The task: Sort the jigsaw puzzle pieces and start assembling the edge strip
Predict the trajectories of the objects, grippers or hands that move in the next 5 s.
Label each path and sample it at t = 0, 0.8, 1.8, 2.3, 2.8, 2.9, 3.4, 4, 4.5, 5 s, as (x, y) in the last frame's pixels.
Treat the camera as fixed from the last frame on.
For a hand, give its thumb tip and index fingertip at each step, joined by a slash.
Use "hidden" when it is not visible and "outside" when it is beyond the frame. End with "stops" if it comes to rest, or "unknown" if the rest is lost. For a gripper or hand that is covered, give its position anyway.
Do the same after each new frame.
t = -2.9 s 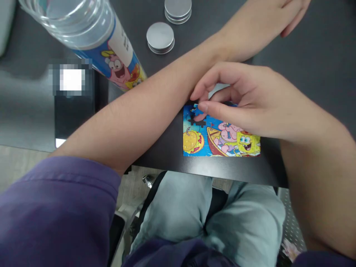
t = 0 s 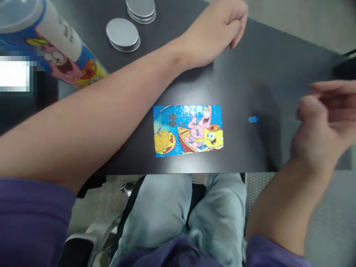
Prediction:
SpongeBob jigsaw puzzle: (189, 131) (189, 131) (189, 131) (189, 131) (189, 131) (189, 131) (189, 131) (189, 131) (188, 128) (229, 120)
blue puzzle piece: (254, 119) (254, 123) (169, 116) (169, 117) (173, 120) (173, 120) hidden hidden hidden hidden
left hand: (217, 48)/(221, 61) (220, 39)/(231, 47) (228, 31)/(228, 48) unknown
right hand: (291, 83)/(313, 91) (253, 126)/(257, 127) (175, 124)/(172, 114) (177, 118)/(173, 120) (182, 100)/(180, 97) (214, 80)/(210, 75) (236, 124)/(231, 110) (256, 128)/(232, 116) (188, 151)/(185, 117) (222, 143)/(221, 112)

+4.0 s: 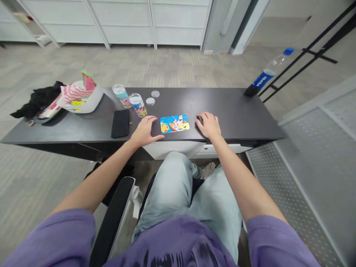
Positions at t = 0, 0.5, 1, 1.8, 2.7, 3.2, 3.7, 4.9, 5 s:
SpongeBob jigsaw puzzle: (175, 124) (174, 124) (191, 120) (225, 105) (230, 101) stops
clear tube with blue SpongeBob label: (139, 105) (139, 105) (139, 105) (139, 105) (139, 105) (139, 105) (140, 103) (158, 108) (156, 107)
left hand: (162, 137)/(164, 116) (166, 134)/(162, 116) (165, 134)/(162, 116) (163, 134)/(160, 117) (165, 133)/(163, 117) (154, 123)/(144, 110) (146, 107)/(139, 99) (157, 112)/(158, 98) (156, 112)/(156, 98)
right hand: (198, 119)/(191, 118) (175, 132)/(173, 122) (190, 129)/(190, 119) (222, 109)/(224, 105) (206, 118)/(212, 106) (196, 118)/(200, 107) (196, 117)/(199, 105) (195, 117)/(201, 109) (195, 117)/(201, 109)

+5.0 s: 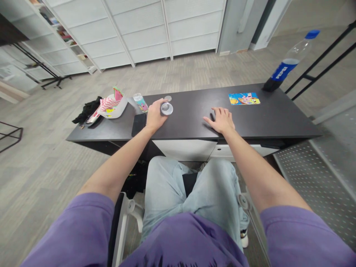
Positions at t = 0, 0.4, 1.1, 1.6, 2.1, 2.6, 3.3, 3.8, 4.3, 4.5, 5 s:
clear tube with blue SpongeBob label: (166, 109) (149, 86) (150, 98) stops
clear tube with teal and pink label: (140, 102) (140, 102) (140, 102) (140, 102) (138, 101) (159, 105) (176, 109) (180, 109) (176, 104) (175, 103) (173, 101)
left hand: (168, 114)/(167, 102) (153, 92)/(145, 76) (157, 102)/(143, 91) (150, 104)/(135, 95) (146, 99)/(137, 99) (158, 113)/(159, 104) (171, 114)/(178, 109) (173, 110)/(181, 107) (171, 104)/(178, 105) (171, 102)/(177, 105) (169, 105)/(174, 95)

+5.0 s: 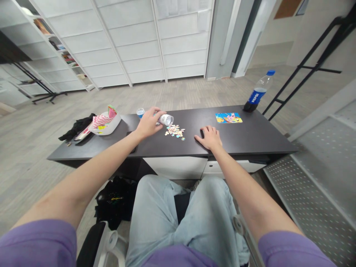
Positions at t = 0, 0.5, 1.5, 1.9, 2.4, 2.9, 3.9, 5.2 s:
clear tube with teal and pink label: (164, 119) (160, 122) (146, 125) stops
pile of loose puzzle pieces: (175, 131) (175, 131) (175, 131) (180, 130) (182, 128) (184, 125) stops
left hand: (160, 123)/(165, 114) (162, 125)/(161, 113) (171, 139)/(160, 121) (185, 133)/(178, 122) (186, 130)/(188, 124) (188, 127)/(190, 123) (182, 120)/(184, 116) (183, 115)/(184, 114)
right hand: (195, 135)/(199, 131) (196, 135)/(197, 132) (197, 135)/(196, 132) (197, 136)/(196, 132) (196, 135)/(196, 132) (195, 136)/(196, 131) (188, 120)/(187, 118) (186, 116)/(190, 113)

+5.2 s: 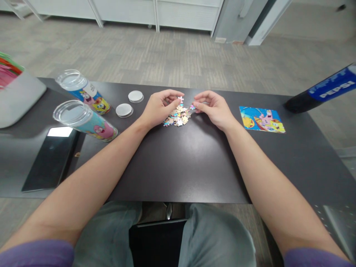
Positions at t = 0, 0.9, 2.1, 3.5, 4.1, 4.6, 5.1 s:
cyan and pink corner puzzle piece: (192, 108) (189, 104) hidden (167, 153) stops
pink puzzle piece: hidden hidden hidden (186, 108) (205, 127) stops
left hand: (181, 101)/(183, 97) (178, 107)/(183, 107) (184, 101)/(184, 101) (190, 104)/(183, 102) (180, 109)/(179, 107) (183, 127)/(181, 116) (185, 122)/(184, 115)
right hand: (188, 106)/(195, 99) (186, 103)/(196, 99) (183, 111)/(188, 107) (179, 108)/(191, 110) (201, 127)/(207, 127) (195, 115)/(204, 115) (186, 121)/(192, 118)

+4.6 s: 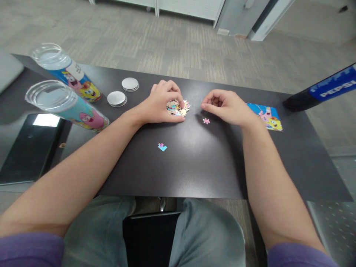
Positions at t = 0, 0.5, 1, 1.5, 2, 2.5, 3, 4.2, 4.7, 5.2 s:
pale teal multicolored edge puzzle piece: hidden (185, 109) (186, 108) (189, 100) (188, 101) (162, 140) stops
white and red edge puzzle piece: hidden hidden hidden hidden hidden hidden hidden (178, 128) (168, 140) (168, 140)
left hand: (181, 121)/(179, 109) (182, 116)/(182, 108) (184, 110)/(184, 106) (186, 101)/(182, 102) (179, 96)/(180, 95) (177, 96)/(177, 94) (179, 97)/(178, 96) (179, 99)/(176, 99) (176, 99)/(175, 99) (174, 99)/(175, 99)
right hand: (194, 109)/(203, 108) (184, 114)/(190, 112) (180, 111)/(190, 109) (185, 96)/(197, 101) (182, 102)/(190, 108) (160, 147)/(172, 140) (184, 105)/(193, 106) (174, 130)/(183, 125) (176, 116)/(179, 113) (174, 113)/(181, 112)

